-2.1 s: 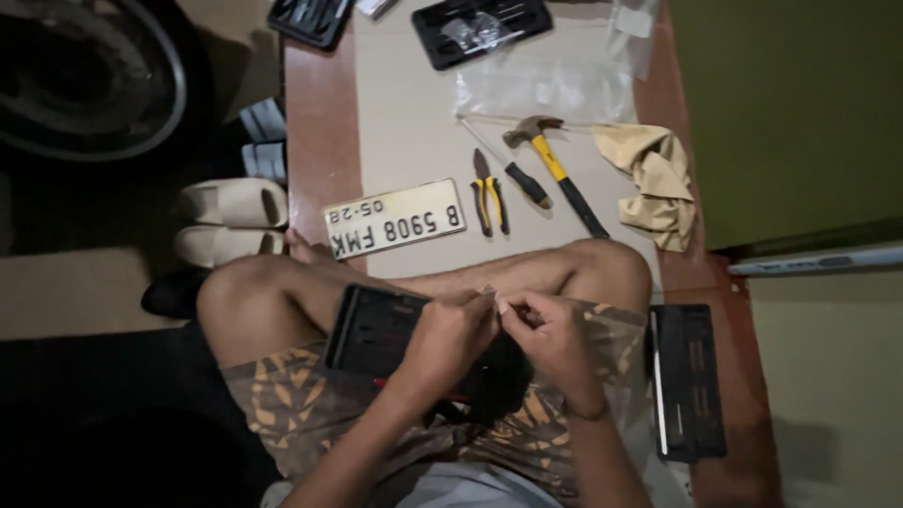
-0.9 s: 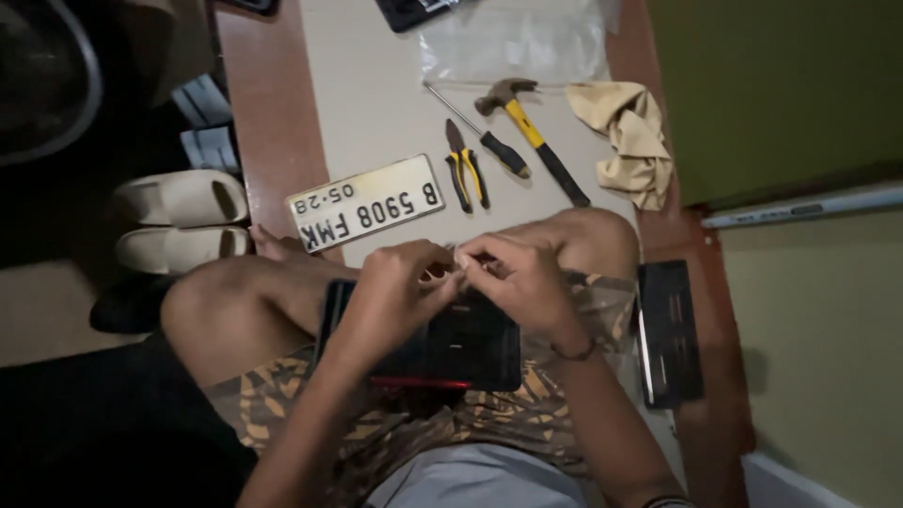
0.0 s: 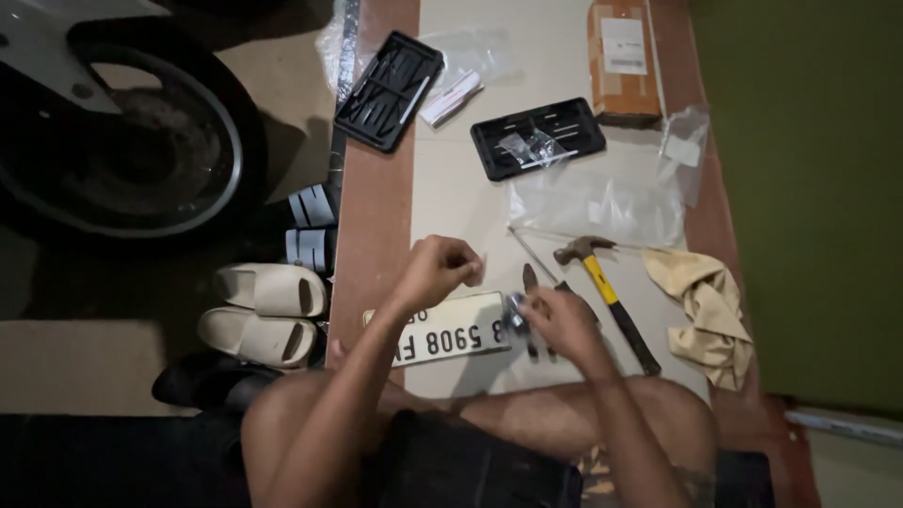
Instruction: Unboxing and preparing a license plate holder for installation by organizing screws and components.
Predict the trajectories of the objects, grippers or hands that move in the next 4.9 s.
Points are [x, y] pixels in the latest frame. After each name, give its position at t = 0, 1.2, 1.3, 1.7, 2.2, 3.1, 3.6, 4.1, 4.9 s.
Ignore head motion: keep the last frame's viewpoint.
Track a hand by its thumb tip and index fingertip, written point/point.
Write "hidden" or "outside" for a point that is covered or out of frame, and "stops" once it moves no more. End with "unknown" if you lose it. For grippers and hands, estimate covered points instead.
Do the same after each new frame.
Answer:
small clear bag of screws and washers: [518, 310] [483, 246] [483, 247] [481, 244] [482, 251] [481, 241] [499, 238] [488, 234] [480, 228]
left hand: [477, 267]/[476, 269] [483, 242]/[474, 246] [483, 240]/[476, 245] [478, 244]/[469, 241] [476, 245]/[472, 241] [473, 246]/[465, 246] [488, 259]/[478, 215] [476, 231]/[484, 230] [465, 220]/[466, 228]
right hand: [523, 311]/[531, 312] [487, 237]/[482, 244] [486, 236]/[483, 244] [484, 240]/[489, 238] [488, 240]/[491, 243] [482, 238]/[490, 227] [524, 244]/[516, 239] [521, 250]/[514, 240] [503, 241]/[498, 229]

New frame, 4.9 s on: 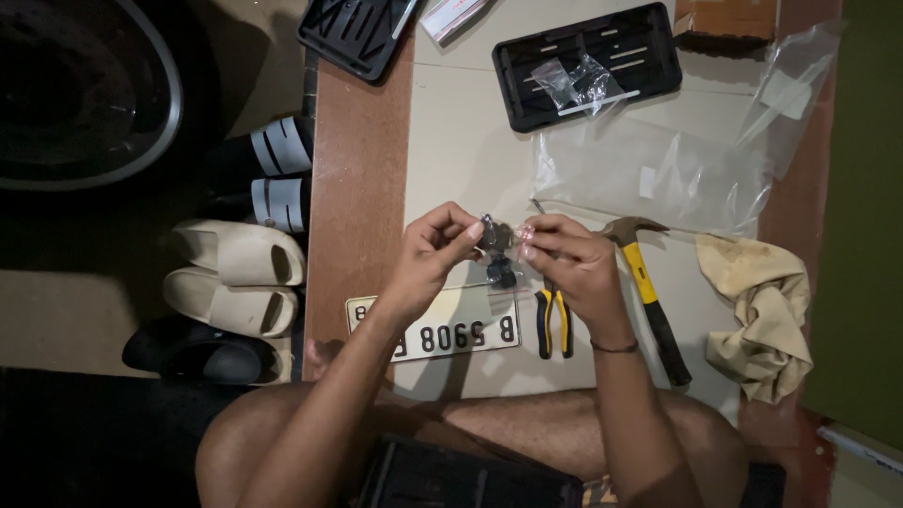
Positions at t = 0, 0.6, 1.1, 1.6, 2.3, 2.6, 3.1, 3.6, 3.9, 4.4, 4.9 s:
small clear bag of screws and washers: [497, 236] [458, 235] [459, 227] [465, 226] [444, 231] [438, 229] [439, 224] [441, 226] [442, 227] [443, 227] [450, 239]
small black screw: hidden hidden hidden hidden hidden [469, 220] [469, 220] [469, 220] [469, 220] [469, 220] [487, 236]
left hand: [477, 227]/[478, 235] [444, 224]/[440, 229] [439, 219]/[436, 225] [448, 219]/[447, 223] [428, 220]/[429, 224] [411, 220]/[405, 219] [421, 213]/[416, 198] [430, 215]/[424, 208] [434, 218]/[427, 211] [435, 223]/[430, 212] [441, 217]/[433, 209]
right hand: [525, 254]/[520, 237] [482, 243]/[474, 238] [483, 237]/[482, 235] [484, 236]/[483, 236] [472, 253]/[468, 235] [526, 227]/[520, 207] [531, 235]/[531, 219] [557, 226]/[560, 214] [542, 230]/[544, 217] [496, 237]/[493, 218] [488, 245]/[490, 235]

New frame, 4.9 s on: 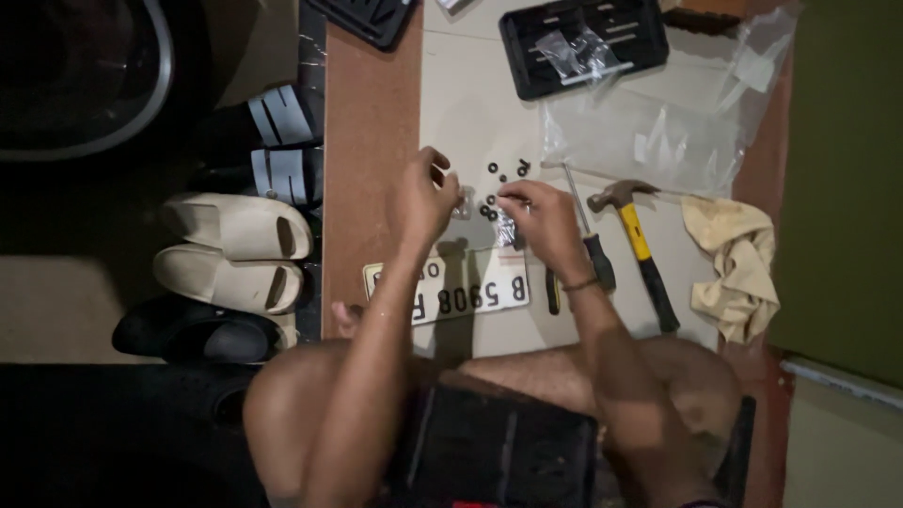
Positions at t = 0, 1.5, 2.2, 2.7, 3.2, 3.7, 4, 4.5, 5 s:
black license plate holder with red strip: [494, 452] [578, 473] [570, 468] [533, 454] [507, 444] [497, 430] stops
small clear bag of screws and washers: [461, 202] [442, 190] stops
small clear bag of black clips: [508, 233] [508, 233] [508, 233] [508, 233] [508, 233] [505, 215] [511, 219] [517, 227] [517, 227]
small black screw: [495, 199] [598, 475] [572, 440] hidden hidden hidden hidden hidden [516, 231]
left hand: [456, 176]/[447, 170] [550, 475]/[547, 456] [545, 482]/[547, 461] [528, 439]/[530, 405] [534, 408]/[518, 381] [466, 239]/[457, 228] [467, 228]/[458, 208] [475, 227]/[475, 213] [483, 221]/[471, 215]
right hand: [502, 203]/[503, 194] outside [589, 503]/[605, 495] [632, 466]/[641, 448] [564, 286]/[562, 275] [493, 264]/[498, 254] [511, 249]/[520, 245] [515, 252]/[518, 242] [523, 237]/[524, 227]

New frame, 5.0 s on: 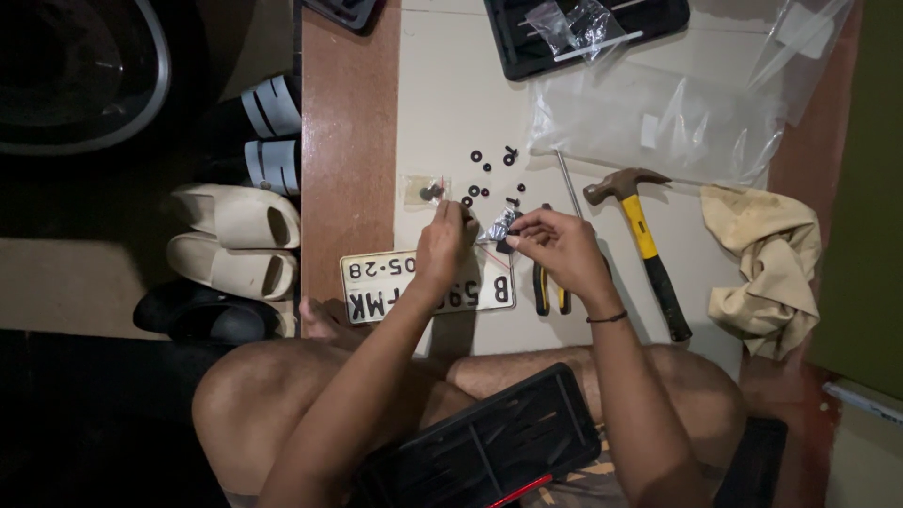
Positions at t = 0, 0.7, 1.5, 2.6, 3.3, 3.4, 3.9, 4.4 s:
black license plate holder with red strip: [480, 443] [480, 443] [480, 443] [503, 469] outside outside outside [510, 495]
small black screw: [509, 233] [512, 223] [521, 225] [555, 474] outside outside hidden hidden
black rubber washer: [483, 219] [510, 221] [521, 225] hidden hidden hidden hidden hidden
left hand: [475, 221]/[463, 214] [498, 222]/[502, 212] [509, 243]/[517, 220] [497, 459]/[500, 440] outside/[508, 504] outside/[507, 507] outside [471, 499]/[484, 483]
right hand: [511, 242]/[514, 230] [520, 234]/[519, 224] [523, 236]/[524, 220] [559, 489]/[559, 467] outside outside outside outside

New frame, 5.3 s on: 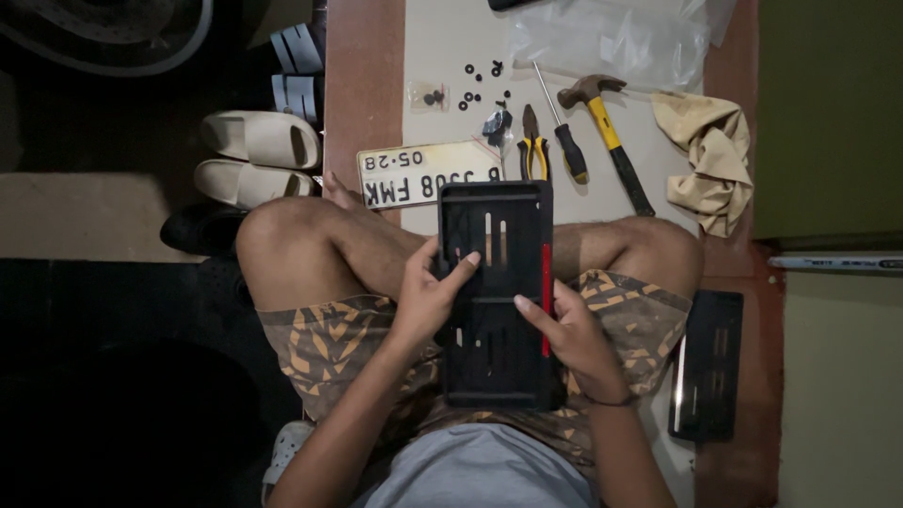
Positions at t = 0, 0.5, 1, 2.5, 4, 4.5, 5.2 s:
black license plate holder with red strip: [497, 296] [499, 287] [495, 280] [504, 240] [489, 250] stops
left hand: [476, 256]/[475, 243] [489, 283]/[469, 234] [495, 288]/[471, 239] [521, 298]/[509, 224] [423, 251]/[432, 240] [419, 263]/[429, 256] [425, 265]/[434, 259]
right hand: [520, 300]/[511, 278] [522, 287]/[513, 264] [519, 280]/[508, 261] [523, 292]/[516, 284] [564, 149]/[558, 131] [486, 97]/[477, 91] [485, 105]/[481, 98]

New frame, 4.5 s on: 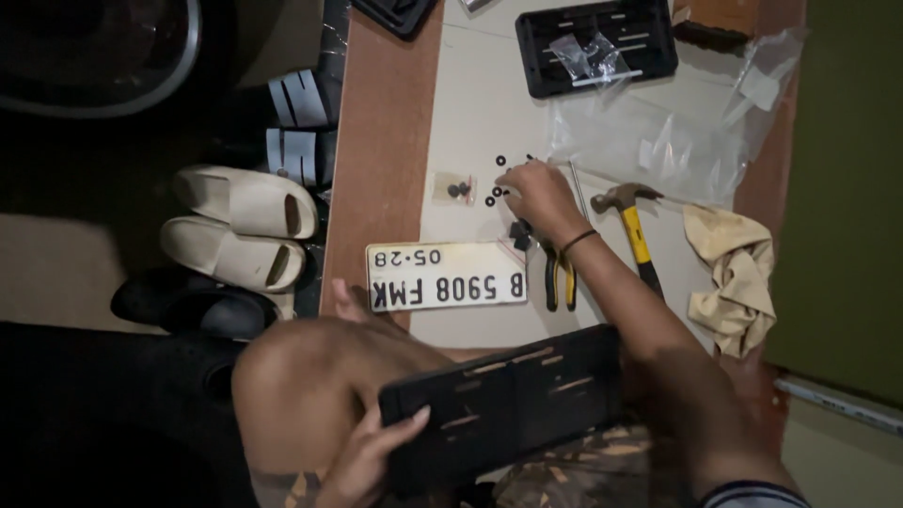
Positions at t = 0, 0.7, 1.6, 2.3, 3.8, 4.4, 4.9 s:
black license plate holder with red strip: [501, 406] [503, 399] [494, 403] [497, 420] [488, 387] [483, 402] [485, 405]
left hand: [420, 412]/[430, 391] [426, 412]/[435, 391] [416, 400]/[434, 378] [416, 408]/[436, 387] [422, 391]/[439, 379] [421, 401]/[440, 386] [421, 405]/[442, 391]
right hand: [510, 194]/[501, 184] [508, 201]/[504, 194] [464, 423]/[467, 408] [463, 428]/[466, 410] [496, 231]/[497, 217] [464, 427]/[462, 411] [459, 431]/[462, 414]

